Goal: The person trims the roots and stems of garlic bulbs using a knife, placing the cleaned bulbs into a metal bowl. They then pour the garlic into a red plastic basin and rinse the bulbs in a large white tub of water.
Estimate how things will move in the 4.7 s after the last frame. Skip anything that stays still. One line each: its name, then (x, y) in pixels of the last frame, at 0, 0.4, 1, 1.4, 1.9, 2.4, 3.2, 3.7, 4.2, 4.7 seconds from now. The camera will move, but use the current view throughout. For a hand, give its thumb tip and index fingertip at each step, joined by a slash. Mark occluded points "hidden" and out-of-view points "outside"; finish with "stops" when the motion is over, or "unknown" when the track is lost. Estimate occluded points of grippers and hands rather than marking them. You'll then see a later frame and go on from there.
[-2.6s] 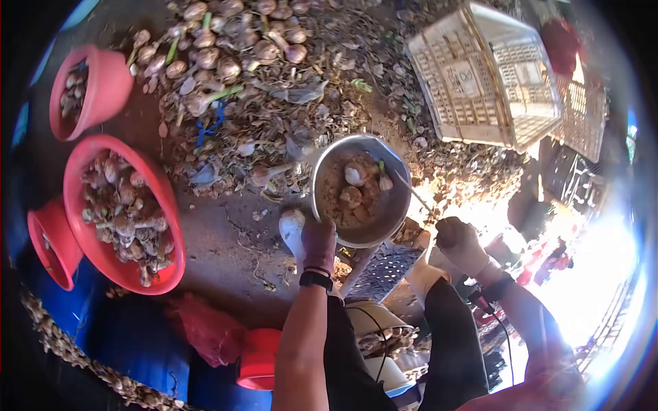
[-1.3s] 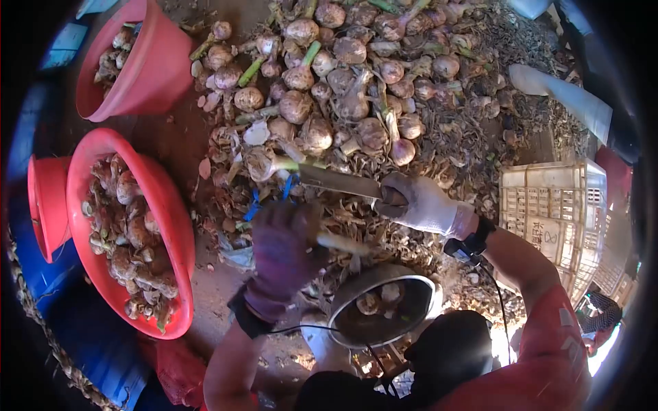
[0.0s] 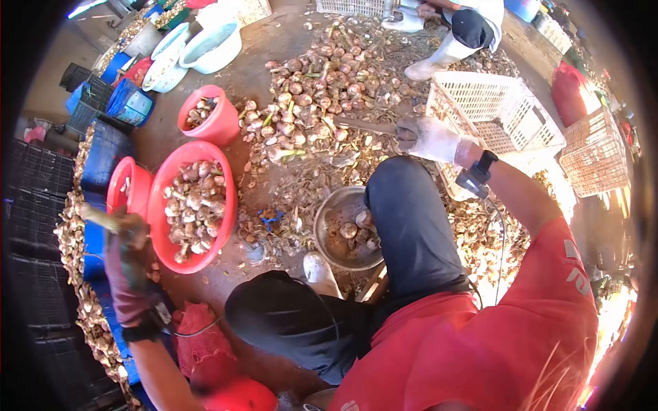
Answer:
knife: (372, 127) (361, 129) (365, 114) (342, 125) (327, 125) (322, 125) (322, 154) (337, 120) (309, 162) (324, 139)
metal bowl: (352, 228) (352, 228) (352, 228) (352, 228) (352, 228) (352, 228) (352, 228) (352, 228) (332, 238) (290, 220)
garlic bulb with long pale stem: (125, 228) hidden outside (314, 176) (315, 158) (319, 148) (318, 148) (346, 175) (349, 193) (349, 193)
right hand: (399, 146)/(398, 135) (402, 154)/(392, 130) (402, 135)/(399, 121) (372, 140)/(371, 130) (340, 135)/(345, 134) (328, 135)/(335, 142) (341, 154)/(339, 148) (344, 132)/(350, 132) (326, 159)/(324, 159) (341, 226)/(342, 228)

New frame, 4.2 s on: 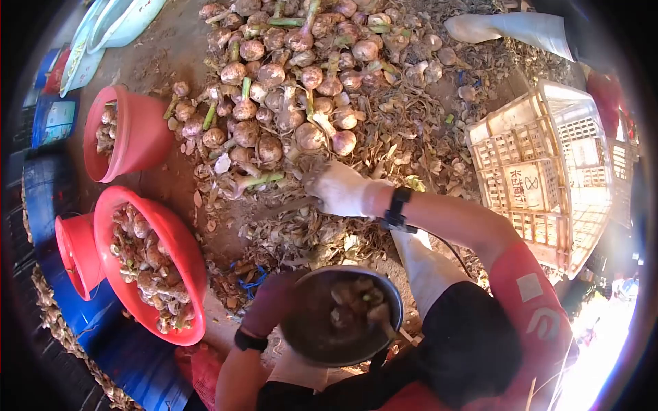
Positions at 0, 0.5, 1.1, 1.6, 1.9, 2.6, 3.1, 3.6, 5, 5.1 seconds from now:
knife: (293, 203) (318, 169) (356, 121) (335, 185) (327, 197) (357, 124) (351, 176) (345, 173) (319, 215) (318, 217)
metal bowl: (341, 315) (287, 329) (331, 275) stops
round garlic bulb: (309, 137) (309, 137) (311, 135) (319, 165) (312, 183) (319, 189) (316, 198) (354, 284) stops
garlic bulb with green stem: (230, 187) (230, 187) (230, 187) (230, 187) (230, 187) (230, 187) (230, 187) (230, 184) (314, 201) (314, 202)
left hand: (302, 294)/(308, 277) (227, 315)/(225, 297) (318, 155)/(306, 127) (343, 190)/(322, 144) (335, 202)/(314, 177) (342, 211)/(317, 161) (339, 208)/(324, 180) (245, 195)/(231, 171) (324, 224)/(319, 203) (321, 218)/(319, 204)
right hand: (323, 197)/(318, 193) (350, 292)/(350, 285) (374, 155)/(378, 156) (365, 197)/(372, 187) (357, 207)/(366, 188) (367, 154)/(378, 152) (359, 186)/(365, 185) (347, 190)/(364, 183) (361, 222)/(362, 208) (362, 222)/(362, 206)

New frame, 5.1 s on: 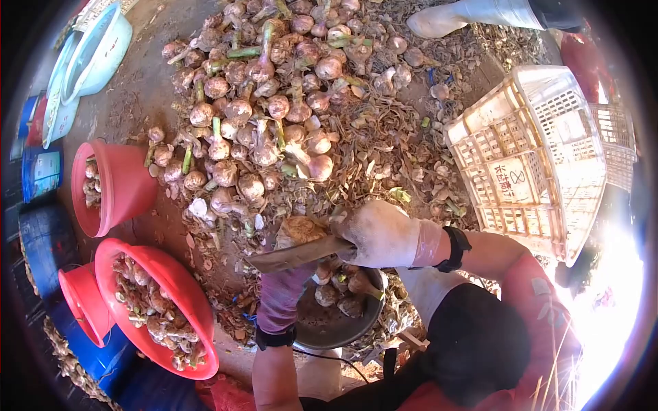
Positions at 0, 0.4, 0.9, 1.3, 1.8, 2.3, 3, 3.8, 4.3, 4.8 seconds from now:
knife: (301, 254) (316, 248) (309, 174) (318, 192) (284, 255) (294, 246) (308, 233) (322, 202) (292, 250) (295, 263)
garlic bulb with green stem: (300, 232) (300, 235) (339, 303) stops
garlic bulb with dry stem: (250, 187) (250, 187) (221, 204) (241, 217) (275, 239) (357, 307) (295, 260) (334, 320) stops
garlic bulb with thick green stem: hidden hidden (243, 198) (243, 198) (243, 198) (243, 198) (243, 198) (264, 206) (286, 231) (310, 284)
left hand: (305, 254)/(302, 239) (314, 265)/(304, 247) (245, 230)/(228, 222) (247, 227)/(227, 205) (290, 255)/(279, 237) (330, 285)/(317, 255) (268, 254)/(283, 232) (273, 218)/(253, 190) (301, 253)/(281, 228) (331, 308)/(329, 268)
right hand: (345, 253)/(343, 237) (344, 240)/(340, 223) (327, 194)/(336, 195) (333, 208)/(343, 205) (319, 257)/(319, 239) (345, 194)/(350, 192) (332, 236)/(336, 227) (338, 209)/(346, 205) (327, 245)/(329, 230) (341, 212)/(348, 206)

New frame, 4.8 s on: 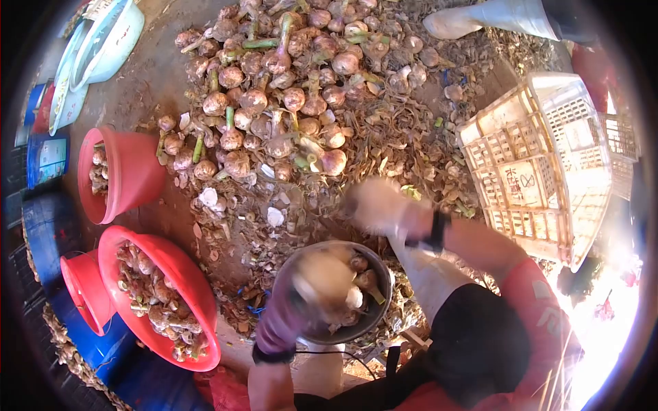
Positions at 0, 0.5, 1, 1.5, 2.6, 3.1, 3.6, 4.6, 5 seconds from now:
knife: (308, 256) (310, 270) (339, 191) (346, 168) (321, 242) (319, 262) (342, 181) (349, 169) (324, 208)
garlic bulb with thick green stem: (322, 277) (262, 214) (352, 329) (322, 305) (322, 305) (322, 305) hidden hidden hidden
pinkish garlic bulb with green stem: (236, 163) (236, 163) (236, 163) (241, 164) (310, 228) (258, 208) (354, 331) (323, 324) (323, 324)
garlic bulb with green stem: (205, 170) (205, 170) (205, 170) (205, 170) (205, 170) (205, 170) (205, 170) (209, 188) (250, 221)
left hand: (343, 303)/(342, 262) (262, 224)/(244, 206) (351, 322)/(348, 276) (248, 177)/(224, 153) (326, 249)/(320, 231) (249, 223)/(250, 198) (342, 318)/(345, 290) (216, 198)/(200, 181) (260, 228)/(240, 208)
right hand: (355, 207)/(361, 202) (344, 256)/(350, 246) (359, 205)/(366, 202) (366, 190)/(371, 190) (353, 225)/(353, 216) (352, 256)/(357, 246) (361, 194)/(367, 191) (367, 191)/(374, 189) (341, 217)/(346, 213)

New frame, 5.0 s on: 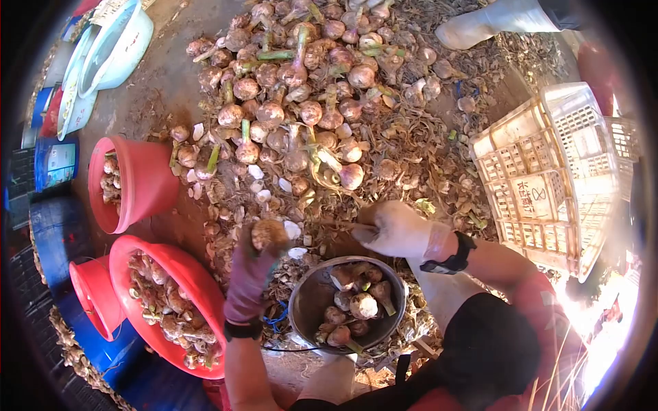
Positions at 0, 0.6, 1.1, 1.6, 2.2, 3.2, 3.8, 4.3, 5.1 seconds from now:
knife: (344, 225) (334, 256) (343, 250) (354, 195) (368, 176) (371, 183) (365, 197) (368, 198) (323, 261)
garlic bulb with green stem: (268, 235) (321, 244) (293, 228) (300, 243) (386, 258) stops
small garlic bulb: hidden hidden hidden hidden hidden (236, 169) (201, 262) hidden hidden
left hand: (280, 244)/(259, 223) (338, 260)/(328, 249) (309, 247)/(282, 215) (308, 244)/(306, 232) (300, 224)/(295, 205) (240, 179)/(236, 167) (207, 264)/(210, 258) (189, 242)/(187, 236) (329, 262)/(313, 239)
right hand: (361, 234)/(366, 229) (362, 252)/(361, 234) (373, 249)/(374, 243) (369, 218)/(372, 214) (379, 205)/(381, 202) (382, 203)/(387, 201) (376, 218)/(379, 216) (377, 219)/(379, 215) (353, 259)/(356, 249)

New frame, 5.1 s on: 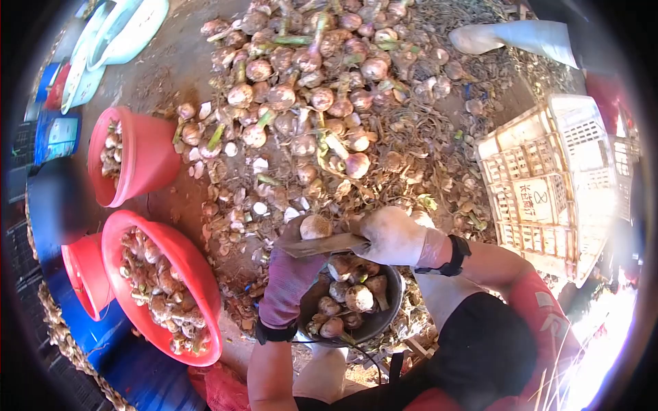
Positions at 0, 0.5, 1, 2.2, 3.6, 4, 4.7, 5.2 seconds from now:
knife: (325, 246) (342, 240) (382, 197) (378, 174) (316, 231) (338, 230) (337, 243) (363, 195)
garlic bulb with green stem: (385, 251) (385, 251) (385, 251) (384, 249) (383, 293) stops
pale garlic bulb: (316, 228) (331, 231) (327, 260) hidden hidden hidden hidden hidden
small brownish garlic bulb: hidden hidden hidden hidden (288, 234) (311, 230) (320, 234) hidden
left hand: (331, 246)/(317, 222) (341, 251)/(329, 233) (323, 273)/(326, 250) (402, 255)/(395, 250) (295, 241)/(299, 231) (326, 252)/(309, 209) (336, 261)/(331, 243) (233, 171)/(212, 152)
right hand: (357, 245)/(360, 235) (369, 234)/(371, 219) (380, 204)/(388, 202) (391, 195)/(397, 195) (346, 224)/(354, 218) (348, 241)/(352, 233) (363, 235)/(368, 224) (371, 204)/(377, 200)

